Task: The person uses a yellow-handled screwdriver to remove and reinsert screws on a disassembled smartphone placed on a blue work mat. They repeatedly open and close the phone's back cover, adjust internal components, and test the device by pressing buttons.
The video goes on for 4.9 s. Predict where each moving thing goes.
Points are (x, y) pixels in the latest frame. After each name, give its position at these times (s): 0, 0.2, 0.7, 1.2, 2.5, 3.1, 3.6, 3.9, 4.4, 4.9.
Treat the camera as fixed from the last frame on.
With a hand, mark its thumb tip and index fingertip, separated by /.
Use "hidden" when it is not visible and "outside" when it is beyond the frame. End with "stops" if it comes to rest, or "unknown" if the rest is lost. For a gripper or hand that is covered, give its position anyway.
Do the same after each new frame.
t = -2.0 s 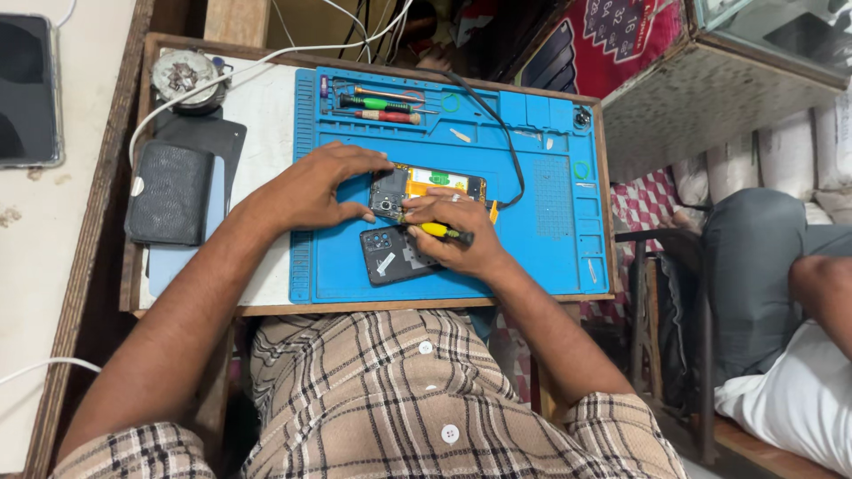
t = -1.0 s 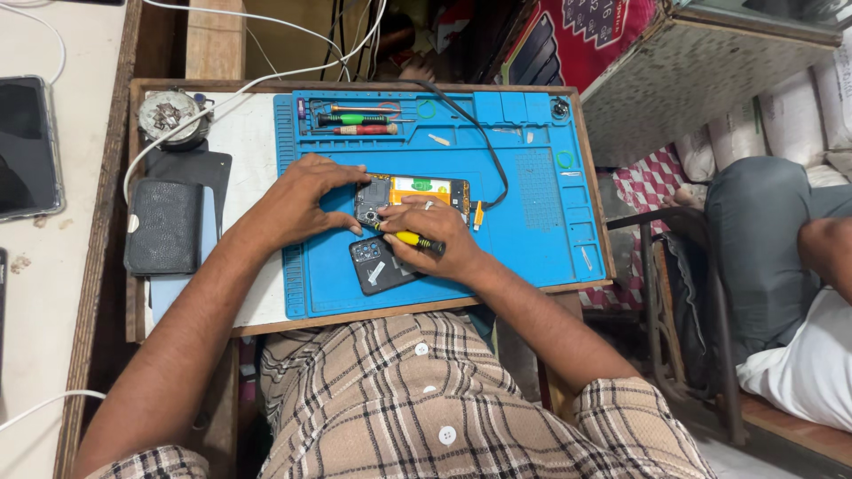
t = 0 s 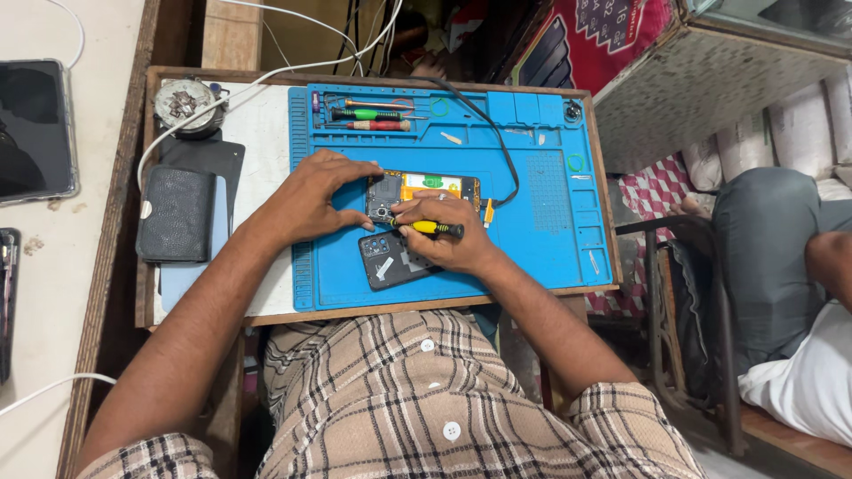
yellow-handled screwdriver: (426, 226) (422, 229) (415, 235) (440, 223) (426, 227) (447, 215) (441, 224) (439, 223) (462, 207) (473, 207)
right hand: (405, 237)/(402, 223) (403, 236)/(400, 223) (397, 238)/(396, 225) (423, 229)/(419, 217) (403, 228)/(401, 218) (423, 211)/(425, 203) (418, 218)/(417, 209) (417, 219)/(417, 208) (437, 199)/(440, 191) (445, 202)/(450, 195)

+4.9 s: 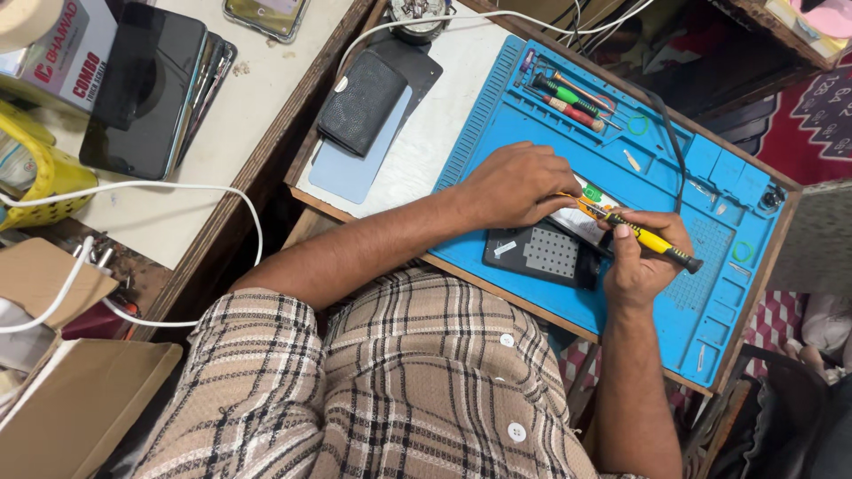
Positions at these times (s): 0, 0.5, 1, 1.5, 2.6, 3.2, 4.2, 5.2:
yellow-handled screwdriver: (651, 241) (654, 241) (654, 241) (661, 235) (687, 287) (565, 271) (598, 300) (682, 303)
left hand: (573, 212)/(572, 195) (572, 214)/(569, 196) (575, 213)/(573, 199) (575, 204)/(572, 196) (549, 227)/(585, 166) (547, 228)/(576, 167) (573, 212)/(576, 148) (555, 243)/(586, 183)
right hand: (623, 222)/(631, 217) (623, 223)/(633, 218) (624, 225)/(635, 218) (635, 222)/(641, 215) (674, 265)/(684, 265) (533, 279)/(547, 269) (581, 313)/(588, 309) (664, 279)/(666, 269)

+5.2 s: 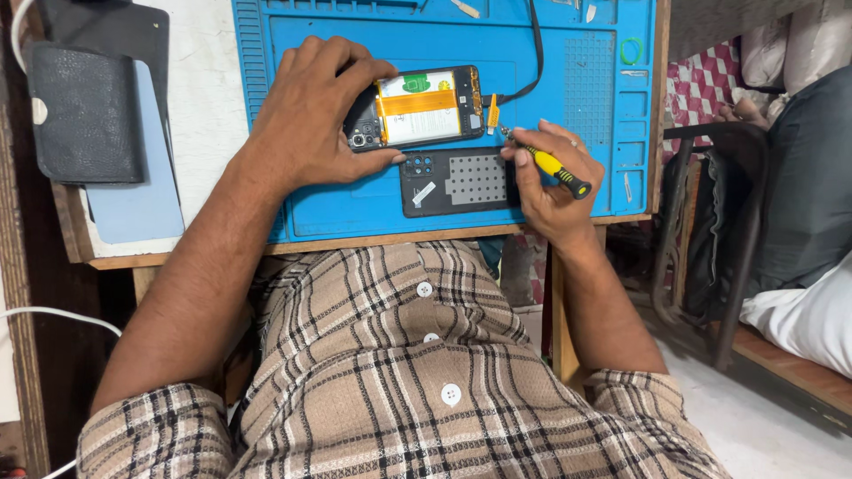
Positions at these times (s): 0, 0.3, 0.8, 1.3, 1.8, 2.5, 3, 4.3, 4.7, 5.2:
yellow-handled screwdriver: (547, 164) (557, 154) (554, 77) (544, 77) (543, 81) (541, 59) (504, 70) (529, 62) (545, 73) (525, 65)
left hand: (395, 163)/(388, 75) (398, 163)/(389, 70) (373, 178)/(371, 66) (355, 170)/(340, 65) (357, 167)/(333, 66) (358, 171)/(338, 68) (358, 170)/(339, 66) (356, 163)/(342, 61) (356, 163)/(344, 64) (349, 157)/(337, 53)
right hand: (519, 147)/(518, 133) (526, 136)/(523, 125) (518, 74)/(520, 67) (510, 73)/(514, 72) (511, 74)/(513, 74) (506, 58)/(508, 64) (477, 67)/(478, 68) (494, 61)/(497, 65) (511, 66)/(512, 70) (488, 60)/(488, 63)

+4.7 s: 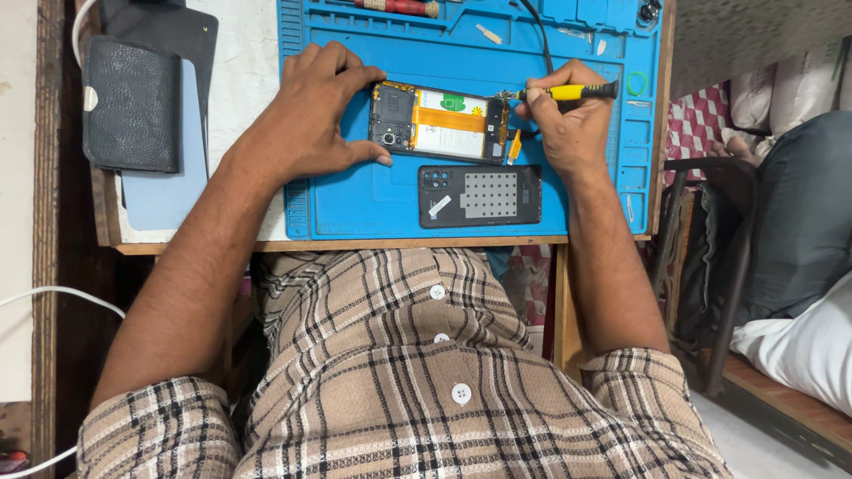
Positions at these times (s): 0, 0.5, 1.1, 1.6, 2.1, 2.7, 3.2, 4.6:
yellow-handled screwdriver: (566, 93) (548, 85) (501, 79) (502, 67) (493, 71) (565, 67) (580, 62) (577, 54)
left hand: (385, 168)/(380, 76) (380, 162)/(376, 65) (381, 160)/(377, 63) (382, 158)/(379, 63) (385, 157)/(380, 56) (391, 158)/(385, 60) (477, 90)/(477, 65) (481, 56)/(466, 57)
right hand: (534, 86)/(535, 90) (514, 79)/(514, 82) (476, 80)/(477, 79) (478, 72)/(479, 76) (469, 74)/(469, 75) (532, 59)/(542, 61) (549, 48)/(556, 54) (548, 42)/(555, 45)

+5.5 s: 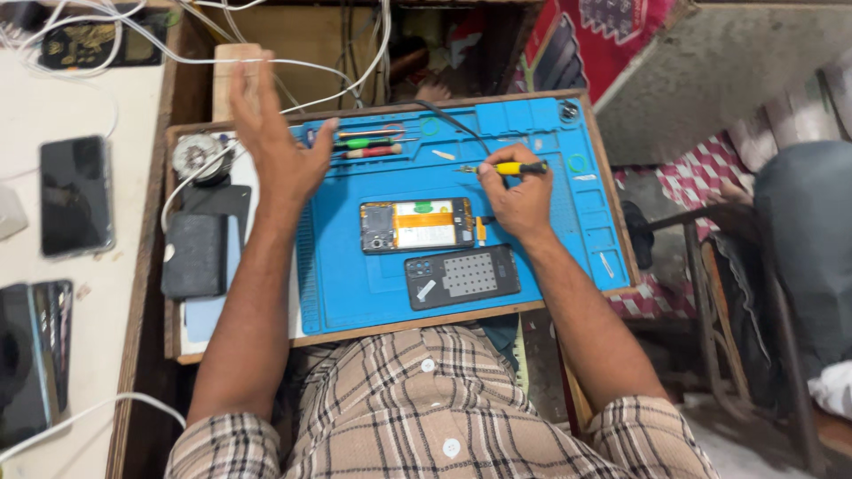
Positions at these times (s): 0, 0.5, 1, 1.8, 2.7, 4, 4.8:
yellow-handled screwdriver: (507, 169) (493, 175) (410, 266) (410, 278) (397, 282) (396, 271) (397, 263)
black phone back cover: (462, 277) (462, 277) (445, 288) (460, 280) stops
left hand: (337, 124)/(273, 58) (368, 264)/(365, 181) (363, 275)/(355, 195) (371, 269)/(364, 203) (361, 267)/(355, 200) (362, 265)/(364, 204) (365, 267)/(366, 205)
right hand: (485, 164)/(491, 165) (472, 171)/(475, 158) (393, 260)/(394, 245) (388, 273)/(388, 268) (376, 277)/(378, 267) (377, 267)/(381, 259) (379, 263)/(383, 253)

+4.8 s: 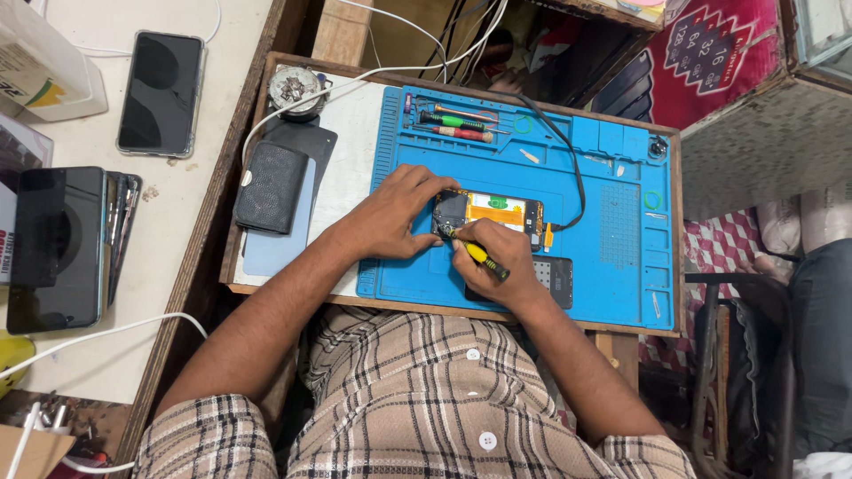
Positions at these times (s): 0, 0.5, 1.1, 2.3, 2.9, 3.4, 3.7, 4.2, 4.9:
yellow-handled screwdriver: (475, 251) (480, 257) (482, 256) (591, 219) (621, 215) (628, 216) (655, 197) (612, 225) (600, 222)
opened smartphone with exposed battery: (489, 218) (488, 219) (492, 219) (495, 224) (495, 224) (495, 224) (495, 224) (490, 201) (485, 203)
left hand: (433, 246)/(454, 186) (432, 246)/(454, 186) (436, 245)/(459, 185) (443, 256)/(463, 182) (442, 255)/(463, 185) (443, 255)/(461, 188) (444, 248)/(456, 208) (447, 187)/(442, 182) (425, 183)/(422, 197)
right hand: (457, 247)/(464, 238) (459, 249)/(466, 244) (462, 251)/(467, 244) (565, 207)/(567, 201) (612, 200)/(619, 178) (609, 195)/(616, 186) (650, 196)/(633, 189) (600, 206)/(602, 195) (576, 204)/(583, 199)

